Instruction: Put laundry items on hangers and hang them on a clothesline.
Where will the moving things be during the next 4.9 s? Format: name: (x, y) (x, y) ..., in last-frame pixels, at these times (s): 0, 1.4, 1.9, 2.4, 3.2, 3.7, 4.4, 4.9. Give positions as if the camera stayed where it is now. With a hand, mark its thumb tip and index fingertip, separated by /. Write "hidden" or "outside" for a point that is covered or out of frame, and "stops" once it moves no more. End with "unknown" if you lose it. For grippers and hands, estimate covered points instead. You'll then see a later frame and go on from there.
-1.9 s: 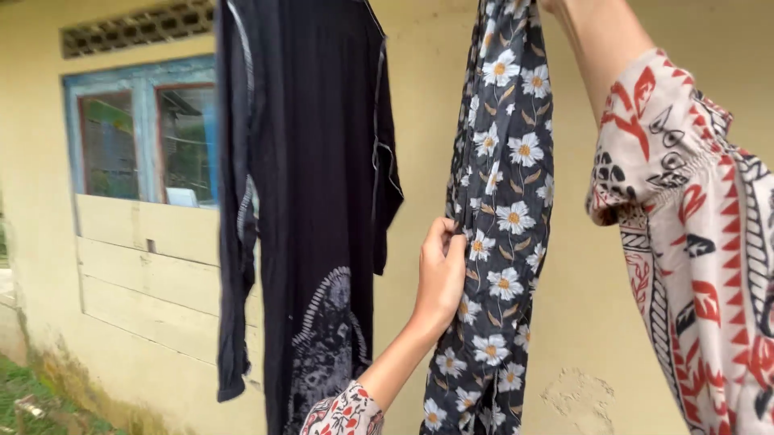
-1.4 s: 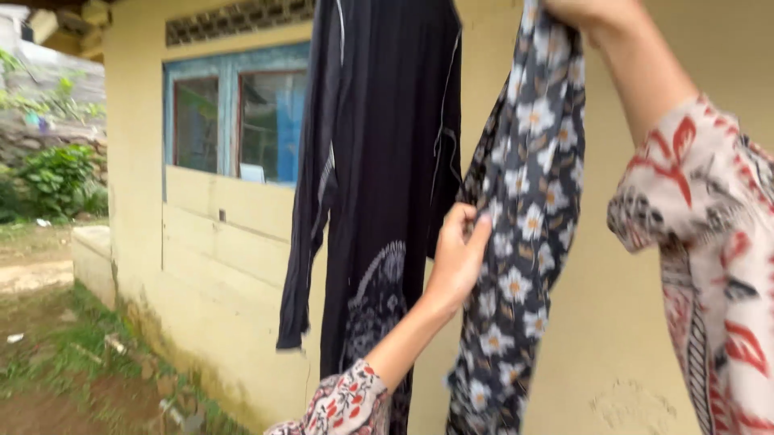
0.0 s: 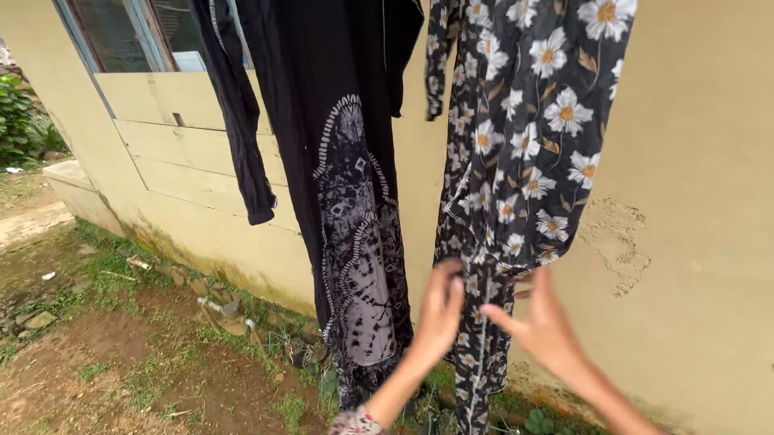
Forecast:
black daisy-print dress: (514, 157) (568, 234) (687, 270) (578, 281) (375, 335) hidden hidden hidden
left hand: (461, 285)/(466, 269) (445, 197)/(440, 201) (433, 206)/(433, 210) (442, 295)/(435, 292) outside unknown
right hand: (493, 302)/(520, 257) outside unknown

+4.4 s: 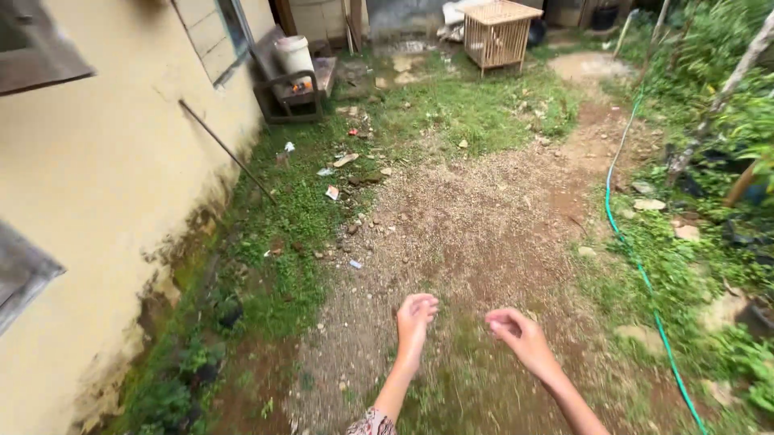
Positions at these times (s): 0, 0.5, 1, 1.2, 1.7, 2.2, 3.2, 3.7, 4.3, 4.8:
left hand: (431, 308)/(434, 305) (406, 206)/(407, 202) (404, 141)/(403, 139) (394, 121)/(394, 120) (377, 80)/(377, 79) (367, 51)/(366, 50) (315, 33)/(312, 32) (293, 42)/(291, 42) (281, 54)/(279, 56) (279, 61)/(276, 61)
right hand: (495, 334)/(490, 327) (461, 207)/(457, 203) (443, 146)/(441, 140) (430, 123)/(428, 117) (406, 83)/(405, 79) (389, 41)/(386, 38) (329, 14)/(324, 14) (301, 36)/(296, 36) (302, 73)/(296, 73) (303, 76)/(293, 76)

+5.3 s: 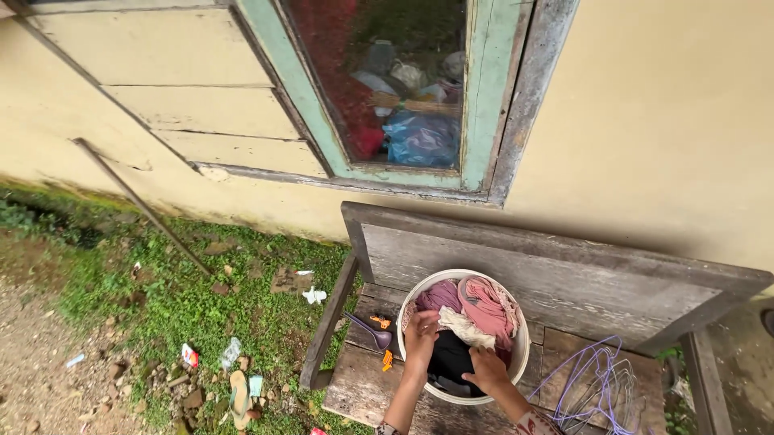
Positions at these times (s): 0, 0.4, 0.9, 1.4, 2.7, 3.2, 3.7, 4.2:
left hand: (432, 322)/(435, 313) (435, 327)/(437, 318) (432, 330)/(434, 320) (428, 338)/(428, 327) (400, 360)/(401, 349) (406, 355)/(408, 346) (397, 369)/(396, 356) (413, 404)/(412, 388)
right hand: (462, 378)/(471, 350) (471, 383)/(474, 344) (481, 378)/(482, 342) (477, 374)/(503, 377) (446, 376)/(441, 380) (446, 381)/(442, 385) (431, 357)/(430, 362) (456, 355)/(448, 353)

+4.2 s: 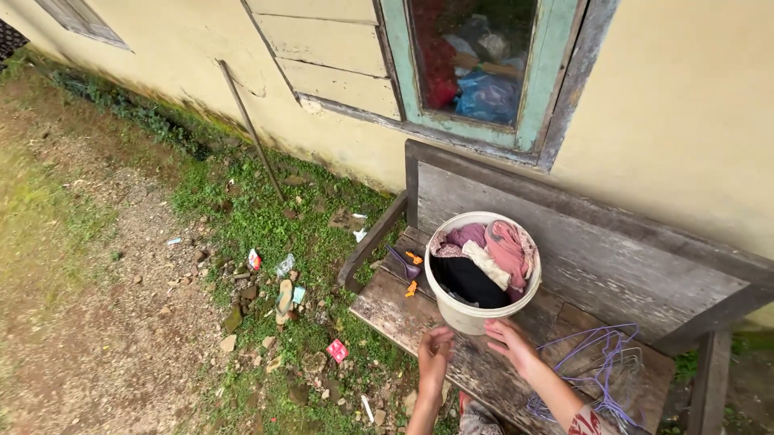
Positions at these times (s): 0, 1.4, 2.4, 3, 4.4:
black pants: (467, 282) (483, 291) (560, 186) (495, 171) (529, 188)
left hand: (445, 340)/(448, 329) (444, 334)/(445, 327) (431, 239)/(421, 226) (398, 172)/(398, 179) (397, 172)/(398, 150)
right hand: (493, 321)/(485, 319) (482, 293)/(487, 289) (590, 127)/(571, 107) (526, 109)/(516, 108) (580, 108)/(596, 106)

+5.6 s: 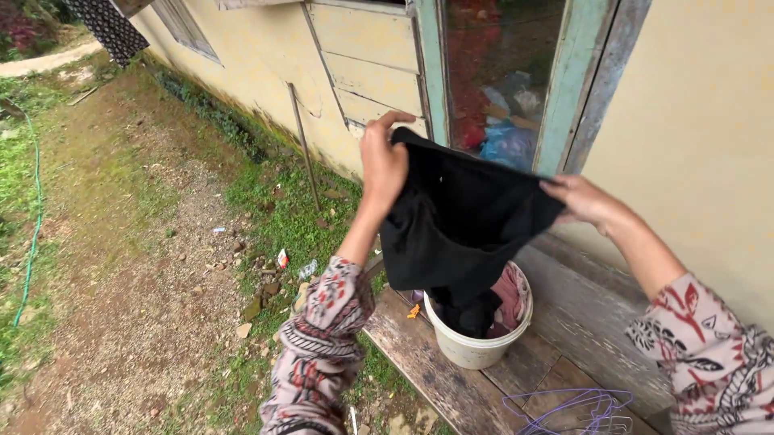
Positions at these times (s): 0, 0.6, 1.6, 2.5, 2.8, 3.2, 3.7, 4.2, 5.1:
black pants: (457, 236) (467, 197) (468, 322) (479, 323) (472, 309) (492, 291) (506, 274) (507, 273) (515, 264)
purple wire hanger: hidden hidden outside outside (596, 421) (666, 287) (658, 187) (627, 263) (598, 231)
left hand: (391, 148)/(407, 122) (384, 149)/(378, 118) (438, 308)/(440, 293) (442, 323)/(445, 312) (429, 274)/(427, 272) (454, 227)/(457, 230) (504, 208)/(497, 192) (509, 193)/(504, 166) (489, 215)/(491, 187)
right hand: (543, 188)/(539, 191) (562, 110)/(553, 105) outside outside outside (684, 348)/(677, 355) (629, 282)/(612, 290) (584, 308)/(582, 305) (603, 282)/(602, 276)

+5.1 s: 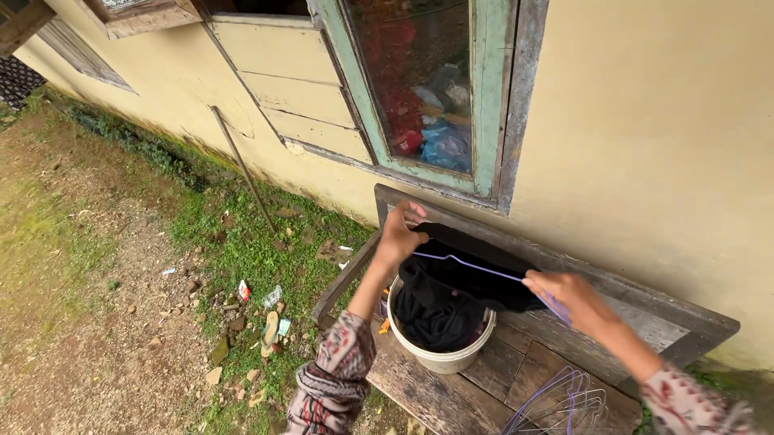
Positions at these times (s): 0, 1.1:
black pants: (453, 284) (488, 296)
purple wire hanger: (496, 275) (494, 255)
left hand: (425, 240)/(422, 213) (455, 247)/(444, 232)
right hand: (528, 291)/(528, 282) (503, 253)/(524, 269)

